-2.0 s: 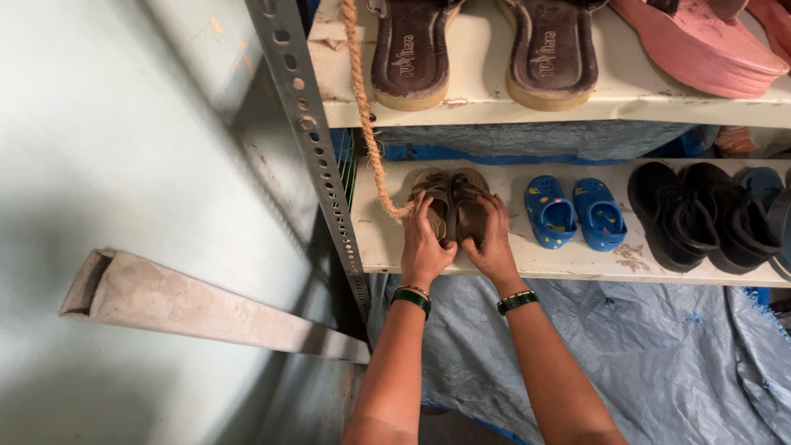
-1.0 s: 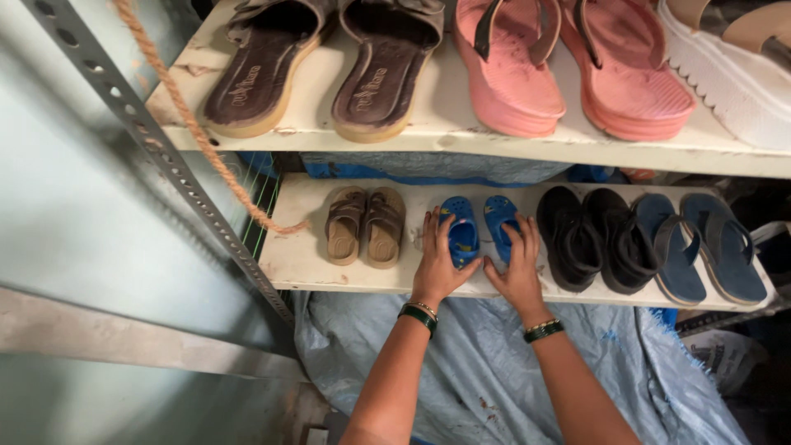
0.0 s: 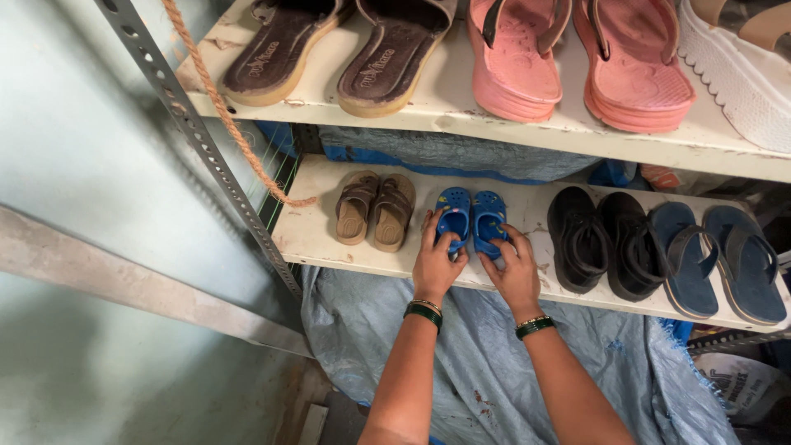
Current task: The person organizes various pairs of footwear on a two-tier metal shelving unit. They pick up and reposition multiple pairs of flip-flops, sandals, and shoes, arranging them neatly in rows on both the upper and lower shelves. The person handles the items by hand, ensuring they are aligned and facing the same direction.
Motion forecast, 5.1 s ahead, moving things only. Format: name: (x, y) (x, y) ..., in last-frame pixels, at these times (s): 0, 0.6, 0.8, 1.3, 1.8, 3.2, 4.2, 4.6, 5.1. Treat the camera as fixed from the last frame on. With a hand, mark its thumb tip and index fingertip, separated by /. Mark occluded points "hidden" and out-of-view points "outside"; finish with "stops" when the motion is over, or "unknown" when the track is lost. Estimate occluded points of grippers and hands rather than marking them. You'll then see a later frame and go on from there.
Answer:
small blue clog: (489, 221) (490, 221) (492, 222) (490, 226) (504, 236) stops
black shoe: (577, 239) (577, 239) (577, 239) (577, 239) (577, 239) (557, 236) (568, 244) stops
black shoe: (630, 245) (630, 245) (630, 245) (630, 245) (630, 245) (615, 239) (609, 243) stops
dark blue flip-flop: (684, 260) (684, 260) (684, 260) (684, 260) (684, 260) (684, 260) (691, 258) (669, 253) (668, 253)
left hand: (461, 248)/(456, 242) (461, 245)/(456, 240) (461, 245)/(456, 241) (466, 256)/(453, 232) (512, 266)/(501, 241) (560, 281)/(557, 261) (717, 326)/(730, 280) (716, 320)/(717, 273) (707, 314)/(698, 262)
right hand: (480, 254)/(493, 242) (479, 255)/(493, 242) (479, 256)/(493, 242) (479, 255)/(503, 233) (566, 292)/(582, 273) (622, 284)/(635, 268) (731, 319)/(761, 299) (735, 314)/(771, 296) (736, 310)/(768, 292)

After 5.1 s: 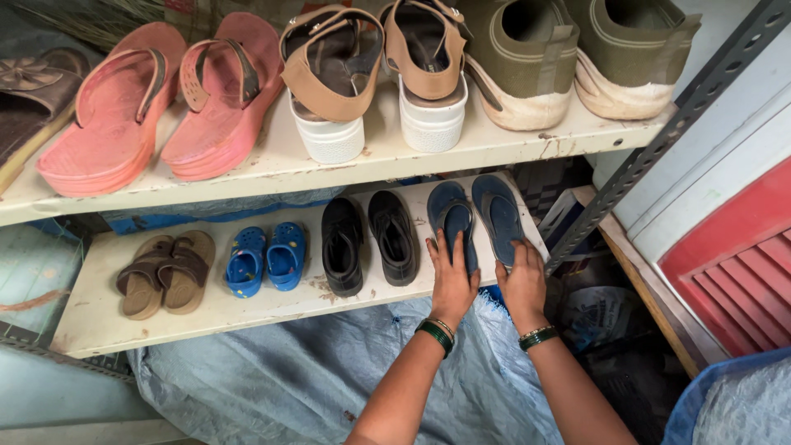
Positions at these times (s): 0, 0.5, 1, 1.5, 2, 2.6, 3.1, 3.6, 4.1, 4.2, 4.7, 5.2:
pink flip-flop: (111, 114) (111, 114) (111, 114) (111, 114) (111, 114) (105, 96) (133, 100) (147, 95) (148, 91) (149, 92) (137, 71) (46, 36)
pink flip-flop: (225, 99) (225, 99) (225, 99) (225, 99) (225, 99) (230, 85) (225, 85) (235, 84) (235, 70) (235, 78) (221, 59) (197, 54)
left hand: (478, 273)/(458, 232) (489, 268)/(467, 225) (499, 266)/(483, 212) (459, 264)/(460, 204) (205, 212)/(130, 136) (151, 162)/(23, 65) (176, 165)/(100, 86) (200, 157)/(131, 93) (183, 154)/(151, 117) (178, 154)/(153, 122) (175, 155)/(140, 115) (120, 157)/(77, 123)
right hand: (499, 263)/(513, 241) (497, 265)/(514, 241) (507, 266)/(531, 232) (469, 263)/(493, 217) (265, 244)/(253, 188) (210, 156)/(221, 84) (215, 146)/(226, 86) (225, 146)/(243, 87) (221, 149)/(241, 116) (219, 150)/(236, 120) (198, 146)/(222, 126) (182, 133)/(210, 108)

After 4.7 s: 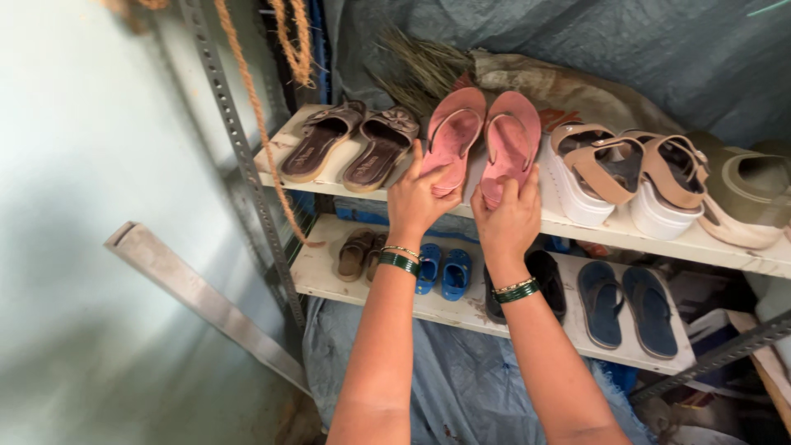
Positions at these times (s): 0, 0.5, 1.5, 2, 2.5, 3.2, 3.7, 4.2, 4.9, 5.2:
pink flip-flop: (452, 138) (443, 120) (309, 120) (302, 126) stops
pink flip-flop: (509, 146) (501, 142) (360, 125) (355, 133) stops
tan sandal with white platform sole: (590, 171) (590, 171) (590, 171) (590, 171) (590, 171) (568, 174) (570, 169) (539, 143) (445, 133) (441, 136)
tan sandal with white platform sole: (665, 182) (665, 182) (665, 182) (665, 182) (665, 182) (637, 190) (645, 184) (637, 167) (533, 153) (510, 149)
left hand: (456, 189)/(450, 163) (448, 185)/(442, 164) (317, 168)/(310, 142) (334, 159)/(328, 132) (478, 180)/(478, 145) (594, 225)/(595, 174) (592, 222)/(568, 180) (552, 215)/(523, 189) (453, 191)/(421, 157) (453, 189)/(421, 155)
right hand: (478, 189)/(500, 182) (479, 180)/(505, 173) (330, 179)/(355, 147) (354, 169)/(379, 142) (492, 169)/(526, 147) (610, 225)/(661, 193) (611, 221)/(669, 202) (608, 229)/(668, 217) (505, 204)/(556, 186) (477, 195)/(518, 179)

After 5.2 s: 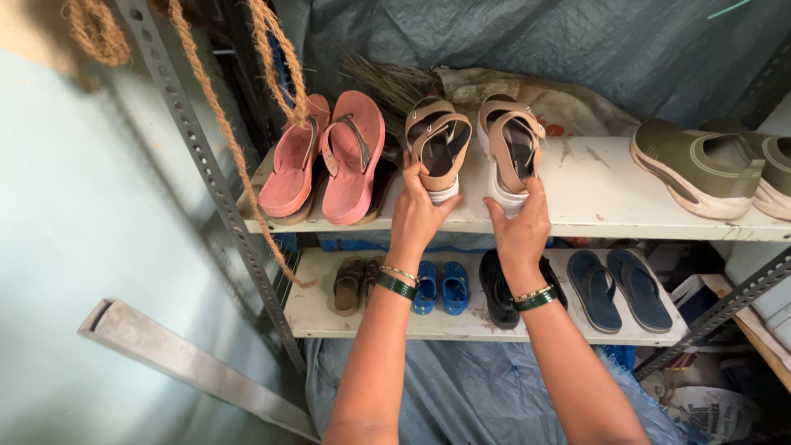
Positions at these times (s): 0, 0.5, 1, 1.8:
tan sandal with white platform sole: (510, 150) (506, 162) (501, 164) (499, 166)

